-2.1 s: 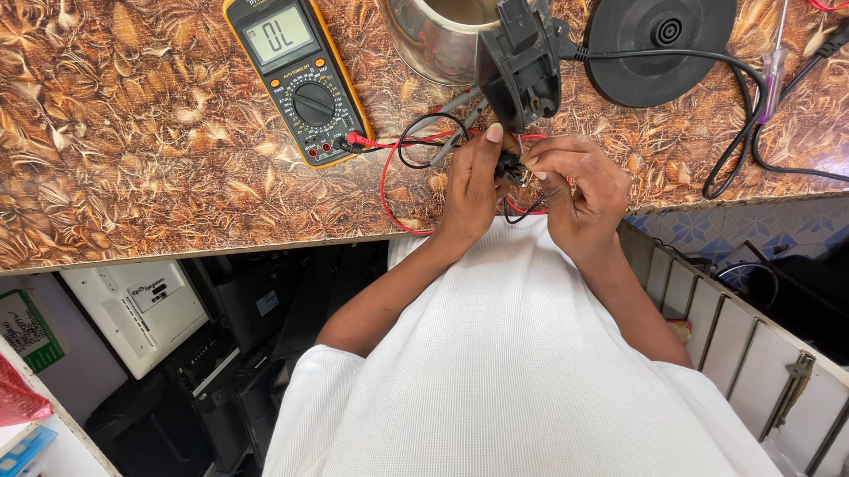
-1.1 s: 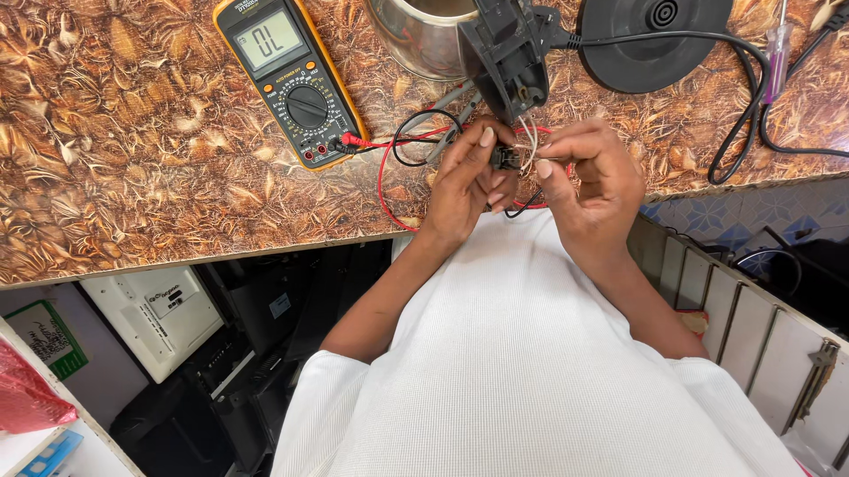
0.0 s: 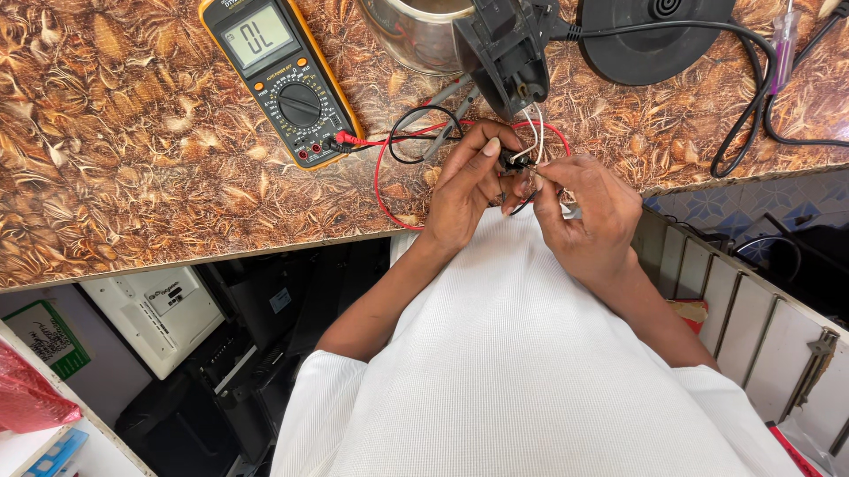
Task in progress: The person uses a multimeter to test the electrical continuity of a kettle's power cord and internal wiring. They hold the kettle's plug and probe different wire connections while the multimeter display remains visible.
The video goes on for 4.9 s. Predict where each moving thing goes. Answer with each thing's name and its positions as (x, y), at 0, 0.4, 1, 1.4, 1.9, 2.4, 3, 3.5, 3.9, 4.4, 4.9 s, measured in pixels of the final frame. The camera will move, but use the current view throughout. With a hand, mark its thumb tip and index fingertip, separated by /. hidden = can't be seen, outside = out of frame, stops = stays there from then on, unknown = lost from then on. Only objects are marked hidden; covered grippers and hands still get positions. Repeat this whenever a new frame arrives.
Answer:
right hand: (540, 172)/(537, 171) (537, 167)/(540, 170) (542, 174)/(550, 177) (539, 174)/(548, 180) (535, 170)/(544, 177) (536, 174)/(542, 180) (529, 180)/(541, 184) (529, 176)/(542, 181) (527, 173)/(542, 182) (526, 175)/(540, 184) (543, 181)/(547, 187)

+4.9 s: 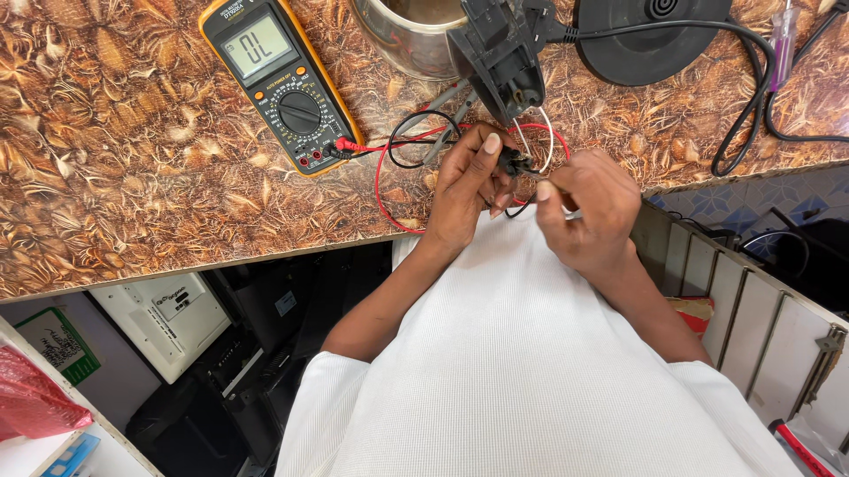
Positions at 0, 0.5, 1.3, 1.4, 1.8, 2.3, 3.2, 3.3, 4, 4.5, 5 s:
small black kettle switch with white wires: (512, 160) (509, 153) (493, 161) (483, 162) (473, 153) (476, 155) (480, 156) stops
thin metal strip tool: (539, 178) (539, 157) (534, 163) (528, 172) (488, 161) (488, 158) hidden hidden hidden hidden hidden
left hand: (492, 145)/(514, 150) (516, 171)/(516, 132) (494, 170)/(503, 149) (471, 159)/(492, 148) (450, 133)/(489, 147) (452, 127)/(488, 153) (455, 137)/(486, 161) (458, 138)/(487, 158) (460, 145)/(492, 155) stops
right hand: (541, 185)/(546, 190) (553, 158)/(543, 164) (552, 171)/(543, 167) (543, 172)/(539, 163) (508, 168)/(495, 164) (512, 158)/(489, 157) (512, 158)/(490, 157) (510, 159)/(490, 158) (516, 166)/(488, 160) stops

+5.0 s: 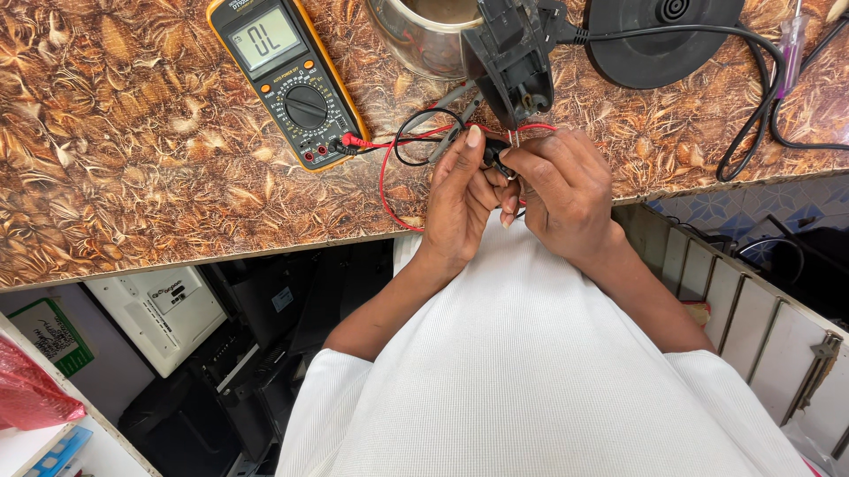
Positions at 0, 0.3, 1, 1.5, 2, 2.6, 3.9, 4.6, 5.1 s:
right hand: (528, 164)/(499, 158) (534, 163)/(509, 157) (549, 158)/(544, 151) (523, 160)/(513, 154) (519, 153)/(507, 152) (524, 152)/(512, 150) (530, 150)/(521, 149) (529, 150)/(517, 148) (536, 147)/(526, 149)

